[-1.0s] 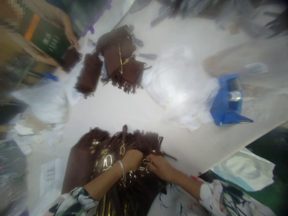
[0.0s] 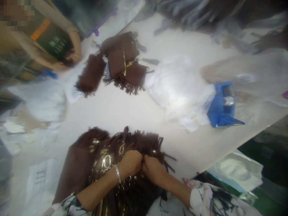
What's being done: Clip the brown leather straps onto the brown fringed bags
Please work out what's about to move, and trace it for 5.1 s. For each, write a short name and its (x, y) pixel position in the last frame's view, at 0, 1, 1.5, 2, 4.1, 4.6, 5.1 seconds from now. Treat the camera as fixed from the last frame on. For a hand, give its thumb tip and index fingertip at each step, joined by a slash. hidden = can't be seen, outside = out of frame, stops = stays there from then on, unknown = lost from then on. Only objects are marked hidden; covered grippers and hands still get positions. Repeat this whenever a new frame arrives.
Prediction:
stack of brown fringed bags with straps: (122, 178) (122, 178) (122, 178) (122, 178) hidden hidden (107, 117)
brown leather strap with gold clasp: (157, 182) (158, 185) (157, 182) (155, 170) hidden hidden hidden
left hand: (139, 162)/(138, 164) (140, 162)/(140, 163) (139, 163)/(145, 163) (137, 166)/(140, 168) unknown
right hand: (145, 164)/(144, 163) (148, 168)/(146, 169) (149, 163)/(148, 164) (142, 151)/(142, 158) unknown

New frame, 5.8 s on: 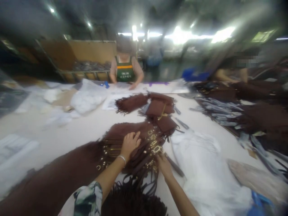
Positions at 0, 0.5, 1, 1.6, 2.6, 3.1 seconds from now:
left hand: (139, 140)/(139, 133) (122, 201)/(122, 184) outside/(117, 210) outside outside outside

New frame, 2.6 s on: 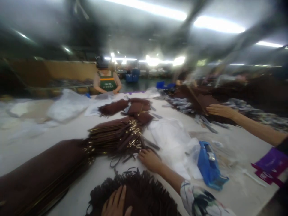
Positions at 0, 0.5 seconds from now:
left hand: (127, 206)/(125, 188) outside/(130, 195)
right hand: (141, 162)/(138, 159) outside

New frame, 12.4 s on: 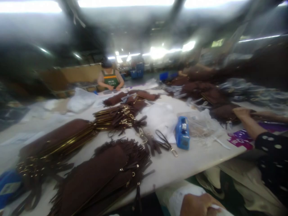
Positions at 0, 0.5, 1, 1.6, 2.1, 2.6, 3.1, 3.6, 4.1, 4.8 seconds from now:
brown leather strap with gold clasp: hidden hidden hidden (142, 163) (125, 174) (125, 170) (132, 167) (125, 160) (124, 158) (125, 157)

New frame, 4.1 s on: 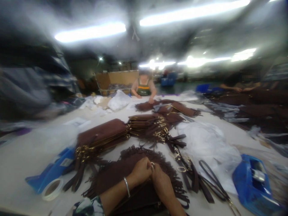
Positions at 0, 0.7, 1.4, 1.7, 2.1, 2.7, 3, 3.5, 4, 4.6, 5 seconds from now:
brown leather strap with gold clasp: (160, 185) (160, 183) (173, 181) (174, 178) (154, 175) hidden hidden hidden hidden hidden hidden
brown leather strap with gold clasp: hidden hidden (186, 165) (189, 167) (196, 176) (191, 200) (194, 205) outside outside outside (180, 212)
left hand: (149, 170)/(151, 167) (148, 164)/(150, 169) (151, 169)/(157, 172) (157, 174)/(160, 170) (152, 160)/(152, 155) (164, 169)/(165, 172) (161, 170)/(164, 166) (164, 194)/(165, 181) (159, 192)/(163, 190) (160, 187)/(162, 188) (153, 183)/(163, 176)
right hand: (154, 172)/(152, 169) (155, 172)/(152, 170) (177, 153)/(178, 153) (187, 148)/(185, 148) (185, 159)/(181, 159) (169, 178)/(165, 167) (168, 180)/(162, 172) (172, 185)/(169, 177) (170, 195)/(167, 184) (168, 201)/(164, 191) (160, 168)/(160, 166)

